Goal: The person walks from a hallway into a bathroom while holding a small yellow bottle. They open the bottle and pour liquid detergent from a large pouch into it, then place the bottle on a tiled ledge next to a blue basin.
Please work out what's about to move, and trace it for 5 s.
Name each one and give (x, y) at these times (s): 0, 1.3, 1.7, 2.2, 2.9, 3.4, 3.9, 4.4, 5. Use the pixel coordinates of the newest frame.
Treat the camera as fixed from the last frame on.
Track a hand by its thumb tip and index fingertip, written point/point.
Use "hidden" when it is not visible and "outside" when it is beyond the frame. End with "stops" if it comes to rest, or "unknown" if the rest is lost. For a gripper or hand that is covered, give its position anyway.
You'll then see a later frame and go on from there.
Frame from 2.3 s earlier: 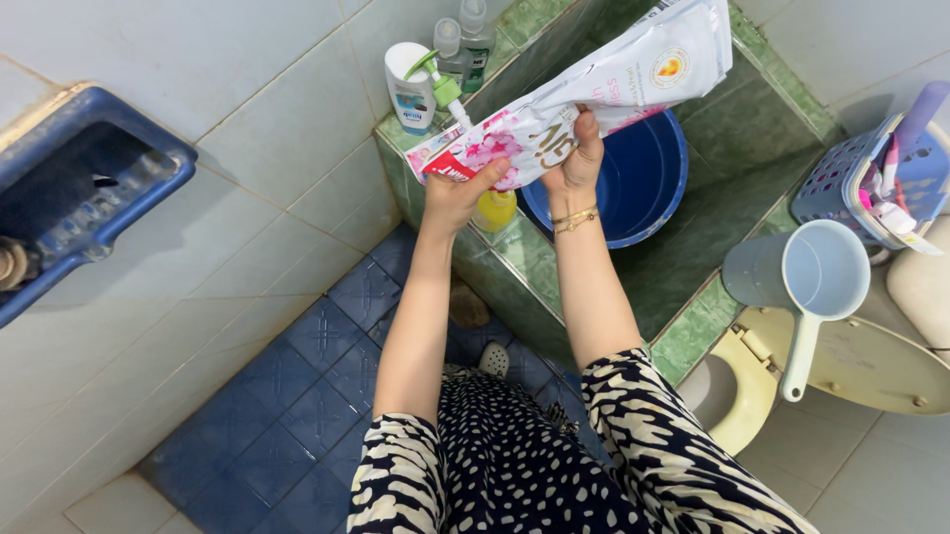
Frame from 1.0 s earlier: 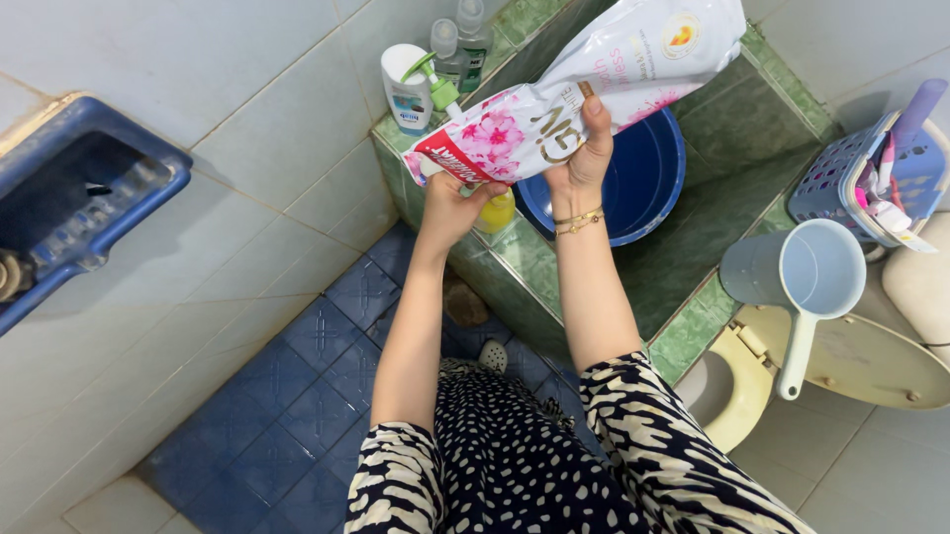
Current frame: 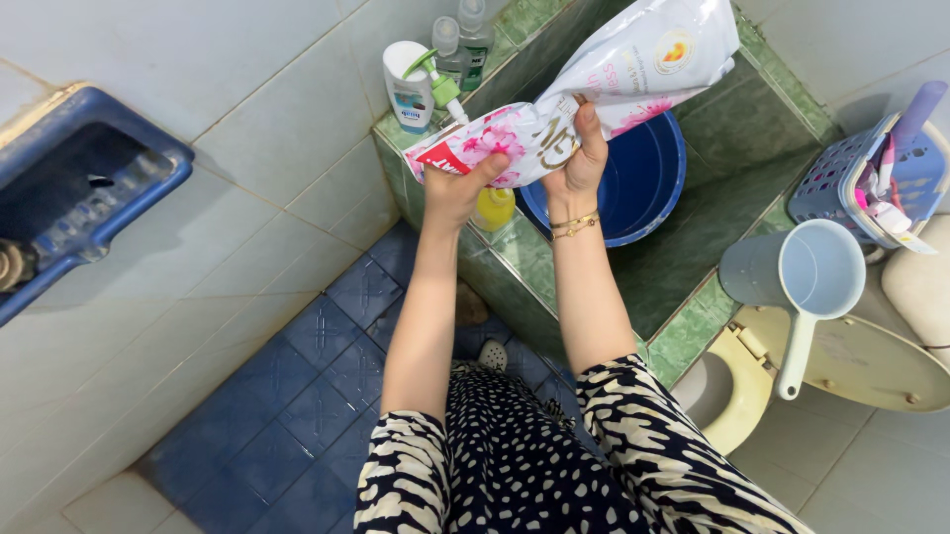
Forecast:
white and pink floral refill pouch: (583, 95) (569, 96) (566, 96) (563, 97) stops
left hand: (504, 160)/(490, 123) (489, 117)/(488, 142) (492, 115)/(488, 142) (495, 112)/(487, 143) (493, 112)/(489, 140) (490, 112)/(487, 139) (490, 110)/(485, 136) (492, 110)/(485, 136) (492, 112)/(490, 126)
right hand: (590, 112)/(570, 88) (566, 111)/(558, 97) (564, 111)/(556, 96) (559, 113)/(552, 104) (554, 114)/(549, 107) (553, 115)/(547, 108) (551, 113)/(546, 105) (553, 115)/(548, 109) (552, 121)/(547, 110)

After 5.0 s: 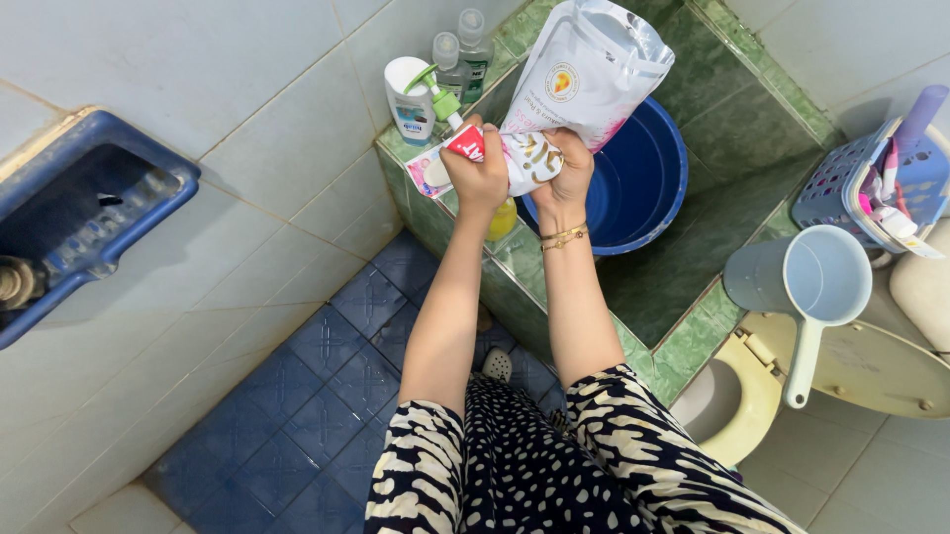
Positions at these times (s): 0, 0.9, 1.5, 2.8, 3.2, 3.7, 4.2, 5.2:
left hand: (491, 125)/(490, 139) (489, 127)/(487, 142) (487, 130)/(480, 155) stops
right hand: (552, 133)/(546, 122) (551, 137)/(544, 116) (568, 139)/(560, 102) (608, 99)/(577, 69) (610, 93)/(576, 65) (614, 91)/(572, 69) (619, 96)/(574, 72) (613, 90)/(580, 73)

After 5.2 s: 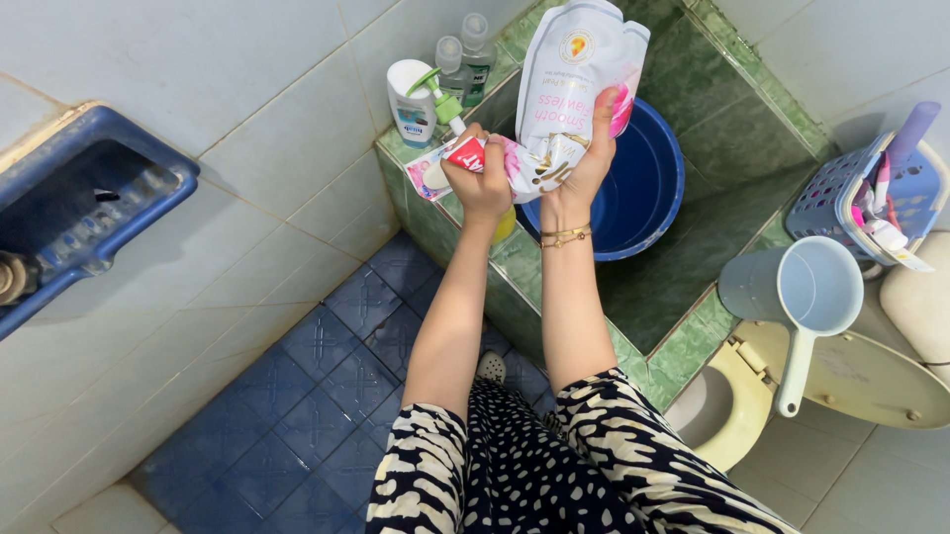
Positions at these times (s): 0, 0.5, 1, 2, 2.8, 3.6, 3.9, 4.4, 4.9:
left hand: (496, 137)/(486, 161) (498, 130)/(489, 154) (505, 130)/(499, 137) (540, 174)/(518, 122) (522, 157)/(508, 134) (508, 151)/(497, 139) (507, 151)/(496, 142) (509, 154)/(498, 145) (524, 150)/(507, 117)
right hand: (616, 99)/(583, 81) (613, 94)/(587, 74) (619, 95)/(595, 73) (615, 103)/(591, 84) (606, 104)/(588, 85) (597, 106)/(579, 91) (597, 109)/(577, 94) (600, 123)/(584, 93) (579, 124)/(588, 91)

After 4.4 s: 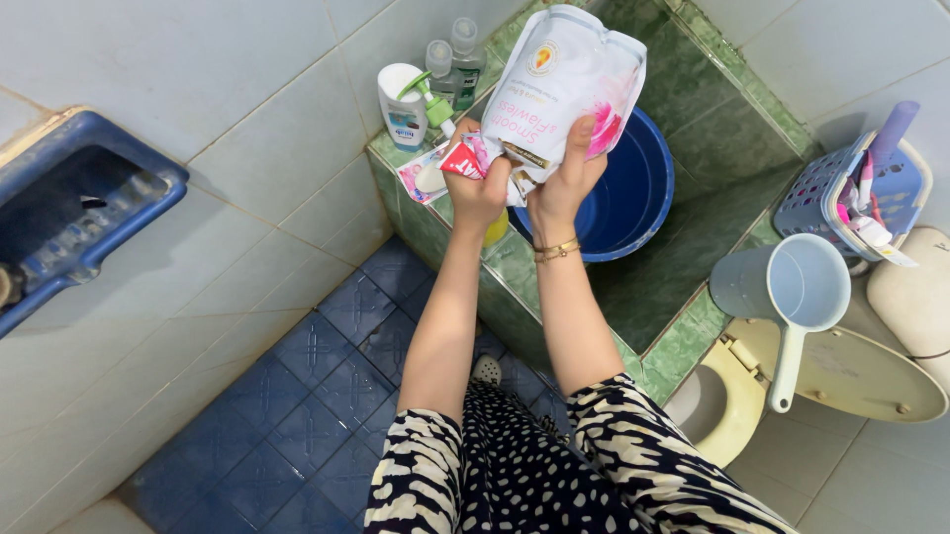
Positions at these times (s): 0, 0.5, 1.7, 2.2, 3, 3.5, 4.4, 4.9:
left hand: (501, 157)/(490, 148) (516, 153)/(498, 120) (493, 211)/(492, 174) (494, 211)/(491, 179) (497, 205)/(490, 164) (500, 204)/(495, 171) (484, 203)/(489, 184) (481, 201)/(486, 184)
right hand: (590, 125)/(574, 96) (569, 126)/(577, 94) (574, 96)/(562, 74) (566, 99)/(563, 78) (563, 103)/(564, 86) stops

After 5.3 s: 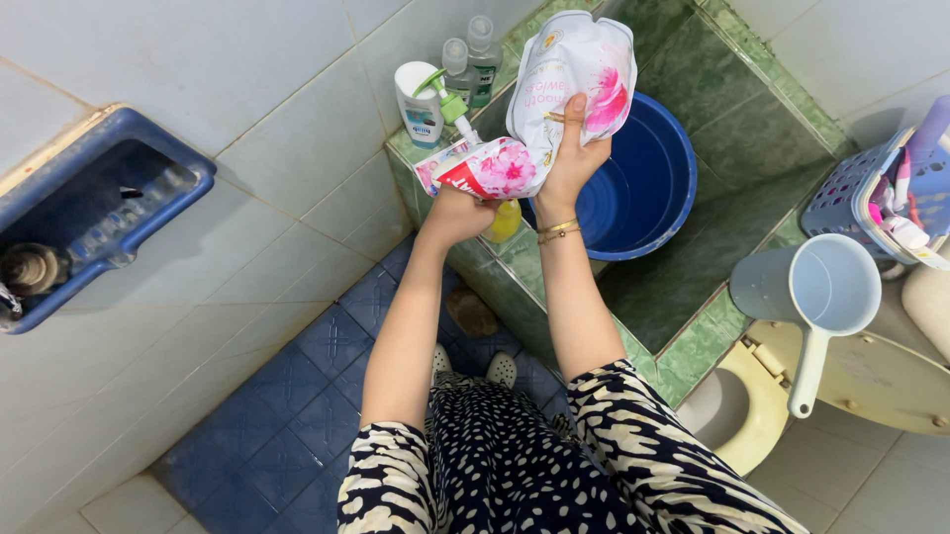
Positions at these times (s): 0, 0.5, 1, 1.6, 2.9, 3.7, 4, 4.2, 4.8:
white and pink floral refill pouch: (546, 111) (546, 109) (549, 111) (548, 113) (553, 114) (569, 108) (573, 113) (585, 118) (606, 122)
left hand: (495, 199)/(498, 182) (495, 197)/(501, 177) (499, 198)/(505, 172) (500, 198)/(507, 175) (513, 212)/(490, 130) (504, 166)/(499, 143) (497, 164)/(496, 147) (503, 163)/(502, 148) (503, 156)/(508, 146)
right hand: (580, 98)/(581, 86) (580, 96)/(581, 86) (581, 97)/(583, 87) (582, 100)/(581, 88) (586, 107)/(584, 94) (600, 130)/(582, 98) (605, 151)/(593, 124) (632, 159)/(616, 147) (646, 200)/(761, 65)

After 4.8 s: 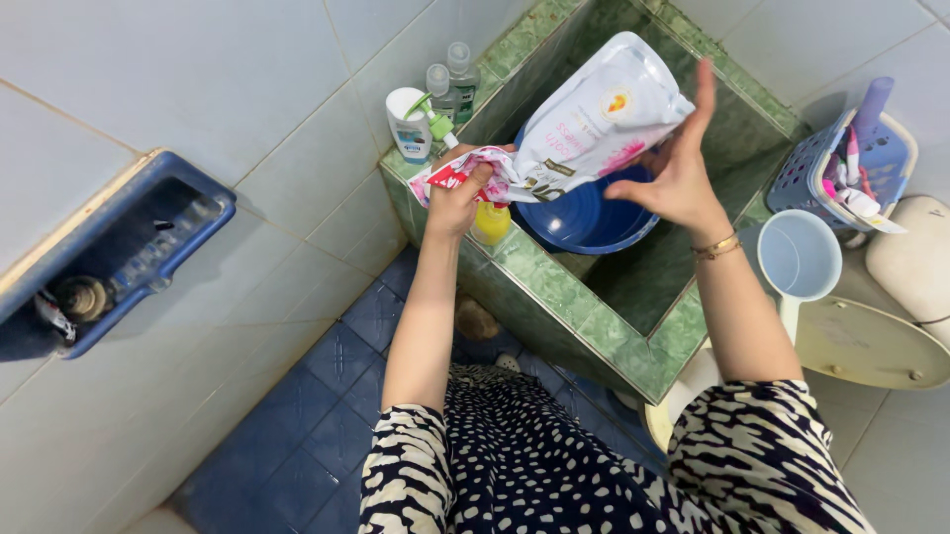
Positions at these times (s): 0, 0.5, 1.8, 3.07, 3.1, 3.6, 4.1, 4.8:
white and pink floral refill pouch: (576, 131) (585, 144) (542, 149) stops
left hand: (490, 167)/(494, 158) (504, 168)/(509, 163) (480, 148)/(484, 145) (496, 133)/(494, 148) stops
right hand: (616, 194)/(698, 74) (568, 184)/(529, 185) (537, 160)/(492, 138) (528, 166)/(515, 147) stops

